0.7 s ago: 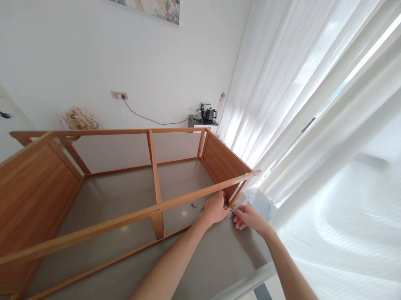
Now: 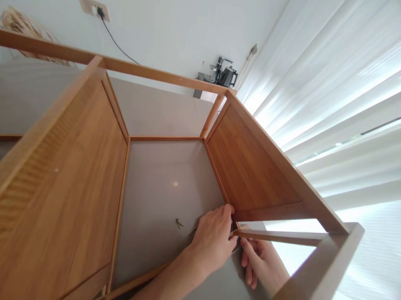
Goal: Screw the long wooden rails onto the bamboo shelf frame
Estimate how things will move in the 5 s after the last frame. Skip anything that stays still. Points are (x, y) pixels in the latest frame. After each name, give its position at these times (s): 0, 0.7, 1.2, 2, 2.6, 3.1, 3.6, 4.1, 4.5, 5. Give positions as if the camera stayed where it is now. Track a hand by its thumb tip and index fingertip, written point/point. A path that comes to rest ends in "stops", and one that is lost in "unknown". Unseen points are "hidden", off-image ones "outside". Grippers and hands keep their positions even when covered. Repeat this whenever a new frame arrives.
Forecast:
small metal hex key: hidden hidden (238, 252) (238, 251) (240, 257) (244, 247) (250, 247) (257, 246) (252, 249) (255, 254)
left hand: (236, 235)/(235, 218) (236, 236)/(242, 230) (232, 236)/(234, 227) (235, 235)/(244, 228) (232, 237)/(237, 231) (232, 237)/(234, 223) (238, 236)/(234, 231) (243, 243)/(234, 229) (238, 243)/(235, 230) (240, 241)/(236, 222)
right hand: (237, 238)/(242, 258) (238, 238)/(238, 247) (239, 238)/(241, 255) (240, 237)/(241, 253) (247, 240)/(245, 253) (248, 240)/(245, 250) (258, 236)/(252, 237) (263, 253)/(255, 245) (259, 257)/(250, 243) (266, 257)/(253, 252)

